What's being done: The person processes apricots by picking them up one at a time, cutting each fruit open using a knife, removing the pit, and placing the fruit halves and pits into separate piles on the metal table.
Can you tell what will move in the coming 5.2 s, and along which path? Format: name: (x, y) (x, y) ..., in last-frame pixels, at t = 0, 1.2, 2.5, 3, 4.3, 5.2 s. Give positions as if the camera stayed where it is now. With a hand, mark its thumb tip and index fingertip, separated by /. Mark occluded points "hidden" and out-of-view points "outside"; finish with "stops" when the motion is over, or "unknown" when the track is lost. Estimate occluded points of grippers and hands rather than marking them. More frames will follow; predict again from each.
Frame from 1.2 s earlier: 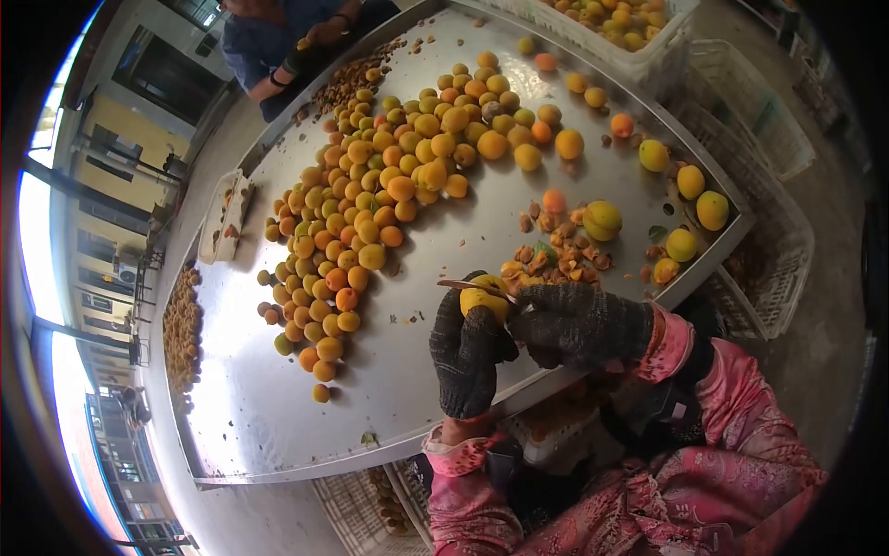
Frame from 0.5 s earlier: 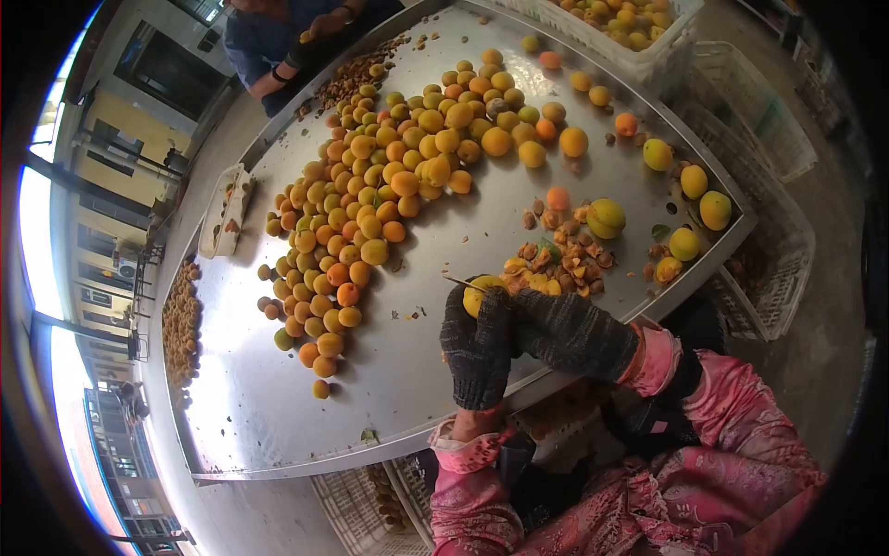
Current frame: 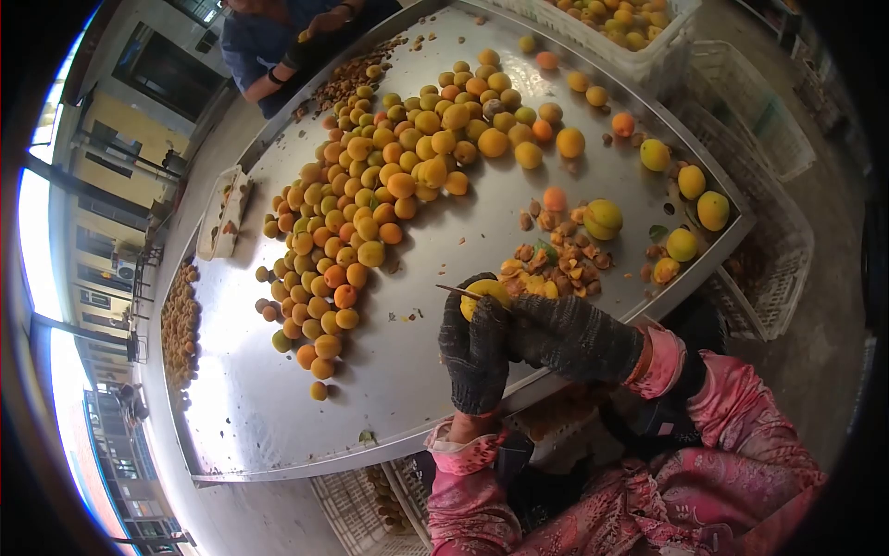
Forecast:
yellow apricot: (483, 299) (483, 299) (523, 321) (536, 325) (547, 315) (545, 297)
curved knife with red handle: (483, 297) (482, 297) (520, 280) (523, 285) (530, 280) (540, 257)
left hand: (485, 303)/(491, 287) (490, 295)/(496, 290) (509, 316)/(523, 306) (521, 344)/(527, 304) (552, 347)/(534, 284) (518, 288)/(556, 283)
right hand: (516, 346)/(493, 319) (521, 340)/(496, 317) (545, 351)/(513, 288) (547, 351)/(517, 296) (549, 343)/(528, 277) (545, 327)/(550, 262)

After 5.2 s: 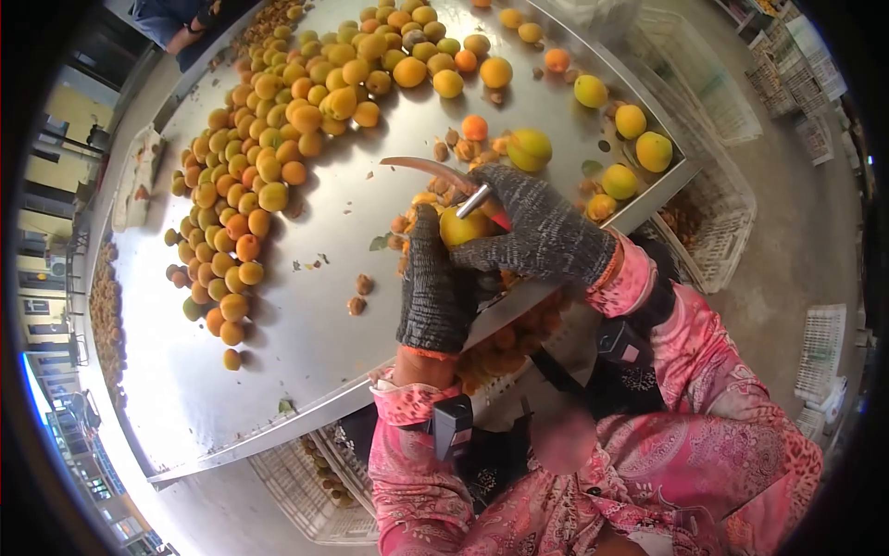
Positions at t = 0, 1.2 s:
yellow apricot: (464, 227) (391, 207)
curved knife with red handle: (457, 178) (416, 207)
left hand: (431, 217)/(476, 211) (403, 219)/(405, 195)
right hand: (465, 261)/(469, 186) (459, 258)/(447, 228)

